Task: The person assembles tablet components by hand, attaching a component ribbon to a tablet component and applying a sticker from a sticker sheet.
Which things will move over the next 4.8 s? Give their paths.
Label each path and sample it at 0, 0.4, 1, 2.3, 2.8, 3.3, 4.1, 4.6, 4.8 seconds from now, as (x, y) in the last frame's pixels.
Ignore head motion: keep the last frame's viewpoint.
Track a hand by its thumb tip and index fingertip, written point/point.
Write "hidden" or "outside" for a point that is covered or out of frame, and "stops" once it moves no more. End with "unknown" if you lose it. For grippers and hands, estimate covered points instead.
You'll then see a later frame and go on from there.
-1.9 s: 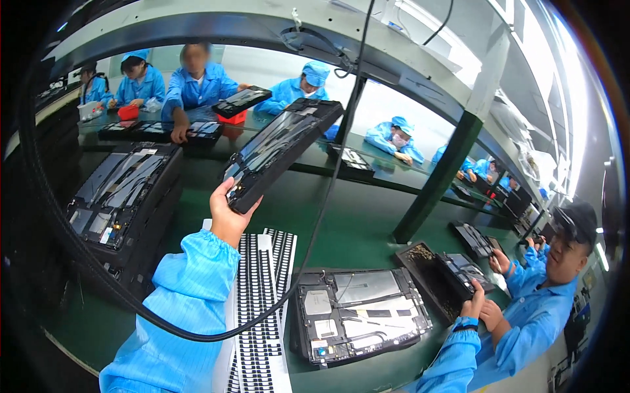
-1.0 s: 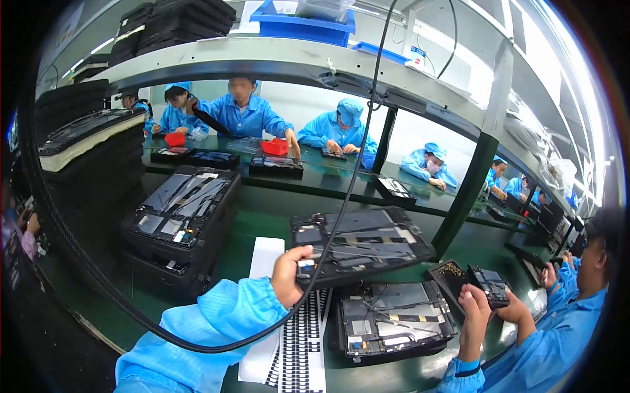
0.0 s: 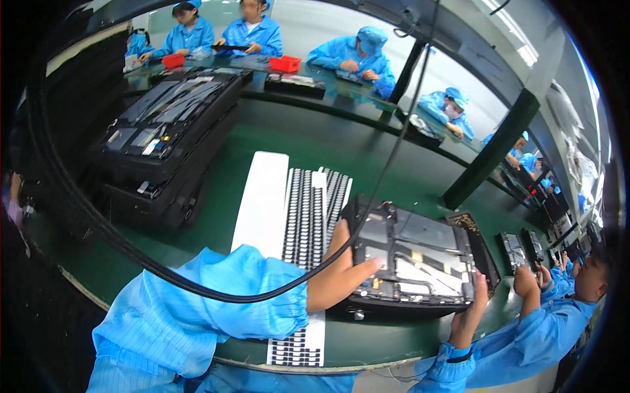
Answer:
left hand: (380, 263)/(368, 229) (298, 320)/(318, 299) (294, 352)/(309, 329) (367, 320)/(387, 313) (385, 319)/(402, 310) (388, 318)/(402, 306) (380, 324)/(393, 315) (316, 353)/(337, 340) (301, 360)/(315, 334)
right hand: (483, 277)/(473, 266) (412, 348)/(418, 344) (315, 353)/(325, 357) (427, 312)/(431, 308) (424, 310)/(429, 306) (414, 323)/(424, 308) (418, 311)/(425, 303) (353, 365)/(360, 353) (322, 362)/(327, 355)

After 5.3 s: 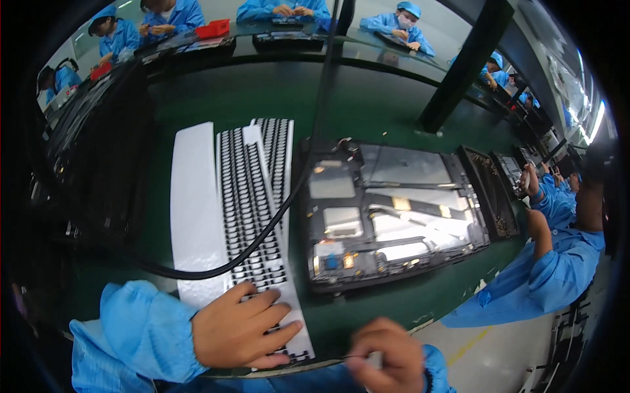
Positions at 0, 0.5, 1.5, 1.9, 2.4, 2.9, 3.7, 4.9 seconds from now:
open tablet in black foam tray: (394, 211) (394, 211) (394, 211) (394, 211) (394, 211) (394, 211) (381, 203) (93, 135)
left hand: (286, 360)/(295, 330) (418, 299)/(435, 277) (429, 317)/(442, 287) (433, 309)/(446, 278) (431, 307)/(442, 282) (428, 309)/(430, 284) (320, 231)/(289, 184) (62, 194)/(19, 213)
right hand: (352, 362)/(360, 353) (468, 262)/(467, 261) (464, 264)/(467, 261) (463, 265)/(467, 260) (455, 277)/(462, 263) (459, 271)/(468, 260) (461, 227)/(463, 211) (133, 43)/(134, 47)

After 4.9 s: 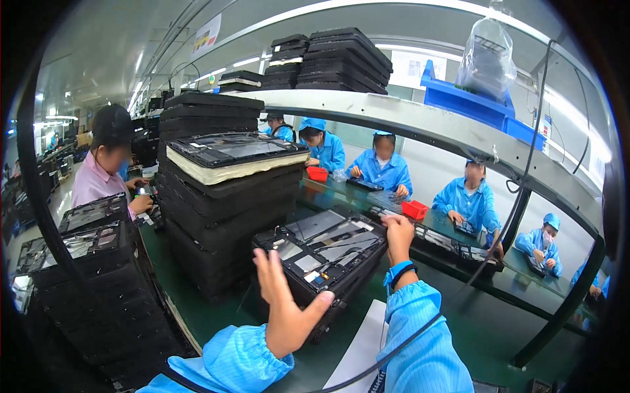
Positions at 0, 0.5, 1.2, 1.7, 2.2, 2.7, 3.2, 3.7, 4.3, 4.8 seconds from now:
left hand: (331, 297)/(271, 253) (295, 273)/(251, 243) (414, 355)/(412, 347) (407, 365)/(409, 355) (393, 375)/(395, 370) outside outside outside outside outside
right hand: (386, 214)/(384, 215) (389, 218)/(392, 229) (437, 352)/(439, 354) (423, 337)/(428, 341) (515, 371)/(510, 380) outside outside outside outside outside

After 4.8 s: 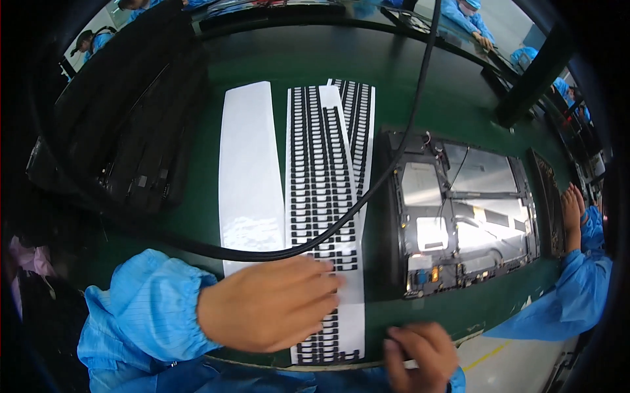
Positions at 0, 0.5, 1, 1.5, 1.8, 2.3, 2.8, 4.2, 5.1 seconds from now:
left hand: (315, 327)/(336, 300) (324, 329)/(344, 289) (322, 322)/(340, 287) (314, 333)/(343, 307) (466, 328)/(487, 306) (498, 297)/(512, 267) (490, 296)/(505, 270) (479, 298)/(491, 276) (411, 208)/(367, 141)
right hand: (396, 342)/(399, 333) (348, 328)/(354, 330) (343, 322)/(351, 323) (452, 341)/(461, 341) (539, 275)/(539, 271) (520, 274)/(524, 270) (515, 273)/(519, 271) (509, 270)/(517, 262) (510, 256)/(526, 222)

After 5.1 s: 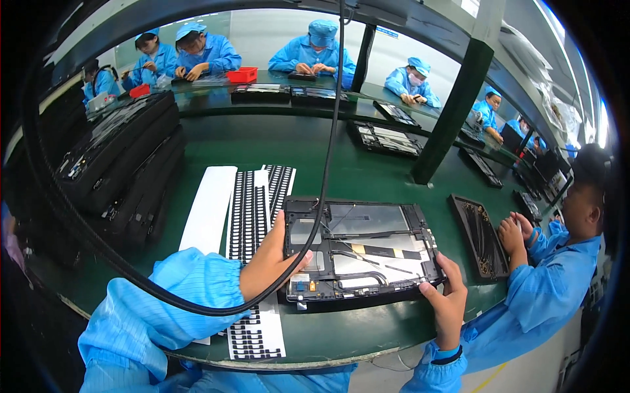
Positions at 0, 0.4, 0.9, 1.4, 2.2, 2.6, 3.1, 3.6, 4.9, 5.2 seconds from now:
open tablet in black foam tray: (359, 251) (372, 213) (136, 93) (109, 133) (98, 140) (98, 140) (98, 140) hidden hidden hidden
left hand: (310, 254)/(283, 211) (324, 221)/(284, 171) (85, 128)/(83, 114) (79, 167)/(59, 173) (226, 263)/(226, 253) (277, 222)/(268, 196) (273, 222)/(266, 196) (269, 215)/(261, 186) (326, 317)/(343, 303) (326, 317)/(343, 305)
right hand: (422, 287)/(438, 257) (458, 241)/(461, 237) (229, 42)/(237, 35) (172, 85)/(183, 80) (324, 167)/(331, 168) (283, 187)/(291, 188) (277, 191)/(285, 189) (320, 162)/(326, 170) (370, 299)/(374, 293) (372, 304)/(375, 293)

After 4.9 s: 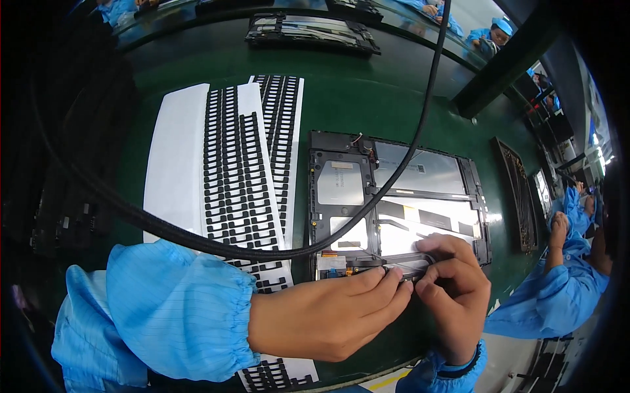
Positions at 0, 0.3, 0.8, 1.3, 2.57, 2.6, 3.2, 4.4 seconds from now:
left hand: (365, 322)/(387, 300) (363, 319)/(386, 300) (367, 314)/(387, 298) (369, 316)/(394, 295) (413, 312)/(434, 291) (411, 309)/(431, 288) (427, 303)/(447, 281) (425, 303)/(443, 285)
right hand: (422, 291)/(429, 282) (423, 297)/(430, 285) (419, 300)/(427, 287) (424, 291)/(426, 281) (477, 277)/(477, 276) (468, 279)/(470, 277) (466, 278)/(468, 274) (463, 280)/(471, 271)

